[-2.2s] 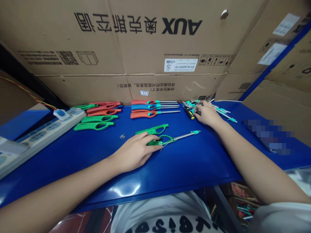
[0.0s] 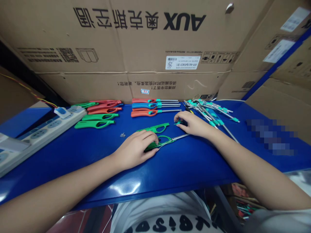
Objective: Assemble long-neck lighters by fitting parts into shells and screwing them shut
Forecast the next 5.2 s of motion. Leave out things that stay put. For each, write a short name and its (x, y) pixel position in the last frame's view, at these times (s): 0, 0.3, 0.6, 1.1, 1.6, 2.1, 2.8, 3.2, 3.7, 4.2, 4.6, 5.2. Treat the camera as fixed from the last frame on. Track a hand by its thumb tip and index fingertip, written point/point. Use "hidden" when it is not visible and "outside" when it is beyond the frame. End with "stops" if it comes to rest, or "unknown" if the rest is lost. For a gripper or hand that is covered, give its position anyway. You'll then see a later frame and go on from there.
small teal trigger piece: (178, 122) (177, 122) (176, 124) (174, 125) (163, 139) (161, 139) (161, 140) (162, 139) (164, 140) (163, 141) stops
left hand: (157, 149)/(157, 146) (159, 150)/(158, 145) (158, 149)/(159, 143) (157, 148)/(158, 141) (157, 147)/(159, 140) (156, 147)/(158, 140) (157, 146)/(160, 139) (158, 147)/(160, 141) (158, 147)/(160, 144) (158, 148)/(160, 147) (157, 147)/(158, 146) (157, 146)/(158, 141)
right hand: (178, 125)/(175, 123) (176, 123)/(173, 123) (179, 123)/(179, 125) (177, 128)/(180, 128) (168, 141)/(168, 142) (167, 139)/(169, 142) (168, 142)/(170, 145) (168, 139)/(170, 142) (168, 138)/(171, 142) (167, 140)/(171, 142) (166, 142)/(170, 145) (169, 141)/(168, 144)

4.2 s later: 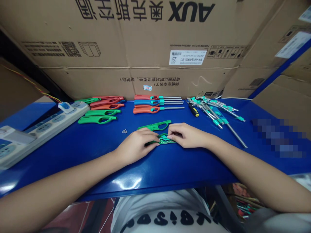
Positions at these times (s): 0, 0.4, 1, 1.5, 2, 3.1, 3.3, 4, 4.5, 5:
left hand: (159, 145)/(162, 145) (158, 144)/(159, 143) (159, 143)/(159, 138) (159, 143)/(160, 137) (158, 143)/(159, 138) (158, 144)/(159, 138) (159, 144)/(160, 133) (159, 142)/(158, 145) (159, 141)/(160, 143) (161, 147)/(167, 136)
right hand: (169, 137)/(172, 140) (168, 140)/(171, 143) (171, 139)/(170, 142) (168, 139)/(169, 142) (169, 137)/(171, 141) (168, 139)/(170, 143) (166, 140)/(168, 141) (164, 142)/(165, 141) (165, 141)/(167, 140) (172, 137)/(171, 135)

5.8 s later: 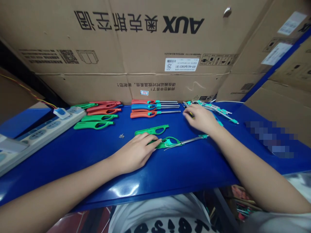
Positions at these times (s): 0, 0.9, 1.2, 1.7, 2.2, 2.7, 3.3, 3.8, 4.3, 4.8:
clear gas cartridge: hidden hidden hidden hidden (176, 112) (159, 140) (159, 141) (159, 142) (159, 141) (152, 137)
left hand: (154, 150)/(162, 143) (154, 149)/(162, 142) (154, 149)/(161, 144) (154, 149)/(161, 144) (158, 143)/(160, 129) (159, 143)/(159, 143) (159, 144)/(159, 144) (159, 144)/(159, 144) (159, 143)/(161, 142) (157, 140)/(157, 138)
right hand: (185, 114)/(183, 115) (201, 109)/(202, 111) (198, 110)/(199, 113) (197, 113)/(200, 115) (182, 114)/(185, 115) (176, 139)/(180, 138) (182, 145)/(189, 142) (180, 145)/(188, 143) (180, 146)/(187, 144) (176, 147)/(170, 144)

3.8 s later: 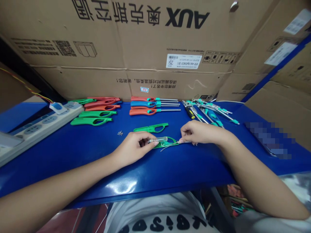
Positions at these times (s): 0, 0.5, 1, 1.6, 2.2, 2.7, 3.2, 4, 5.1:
green lighter shell with metal neck: (166, 144) (166, 144) (163, 144) (157, 143) (161, 143) stops
clear gas cartridge: (158, 140) (158, 139) (151, 135) (149, 133) (150, 138) (150, 139) (150, 140) (150, 141) (154, 140)
left hand: (158, 143)/(158, 143) (158, 141)/(160, 140) (156, 139)/(156, 136) (156, 135)/(151, 134) (159, 142)/(153, 139) (159, 143)/(152, 140) (157, 144)/(151, 141) (157, 145)/(153, 142) (159, 143)/(157, 143)
right hand: (179, 144)/(187, 142) (179, 145)/(186, 143) (175, 146)/(170, 142) (163, 152)/(163, 152) (161, 142)/(163, 141) (161, 141)/(163, 141) (161, 139)/(162, 139) (161, 140)/(162, 142) (160, 137)/(163, 139)

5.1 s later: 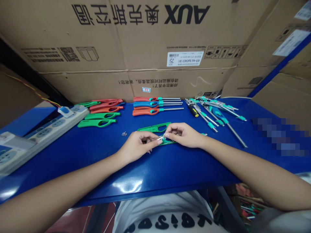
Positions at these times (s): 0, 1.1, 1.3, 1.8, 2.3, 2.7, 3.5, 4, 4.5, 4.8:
clear gas cartridge: (157, 139) (158, 139) (158, 139) (158, 139) (155, 139) (157, 139) (152, 143) (152, 144) (155, 144) (155, 143)
left hand: (162, 142)/(161, 142) (164, 142)/(161, 142) (164, 143)/(161, 143) (165, 141)/(160, 143) (164, 141)/(158, 140) (163, 141)/(160, 142) (157, 146)/(156, 143) stops
right hand: (164, 137)/(167, 138) (163, 136)/(169, 137) (162, 138)/(169, 137) (160, 137)/(166, 137) (161, 133)/(166, 136) (160, 135)/(167, 137) (167, 124)/(168, 133) (166, 125)/(168, 133) (165, 131)/(165, 136) (165, 135)/(163, 139)

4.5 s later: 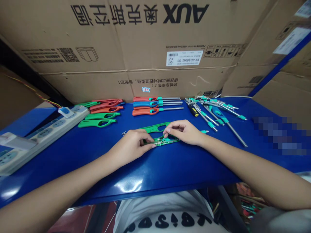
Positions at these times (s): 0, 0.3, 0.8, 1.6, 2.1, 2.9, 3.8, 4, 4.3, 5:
green shell cover half: (155, 128) (155, 128) (155, 128) (155, 128) (155, 128) (155, 128) (154, 128) (155, 127) (156, 127) (162, 134)
left hand: (155, 145)/(156, 144) (156, 146)/(155, 145) (156, 144)/(156, 146) (158, 149)/(167, 144) (158, 149)/(167, 143) (156, 146)/(165, 143) (143, 138)/(149, 133) (145, 133)/(148, 132) (144, 126)/(147, 126) (155, 141)/(156, 132)
right hand: (165, 130)/(164, 136) (165, 135)/(163, 139) (167, 145)/(161, 146) (177, 139)/(175, 141) (176, 139)/(176, 141) (180, 134)/(177, 135) (176, 133)/(172, 133) (175, 132)/(169, 128) (174, 131)/(164, 120) (172, 141)/(167, 132)

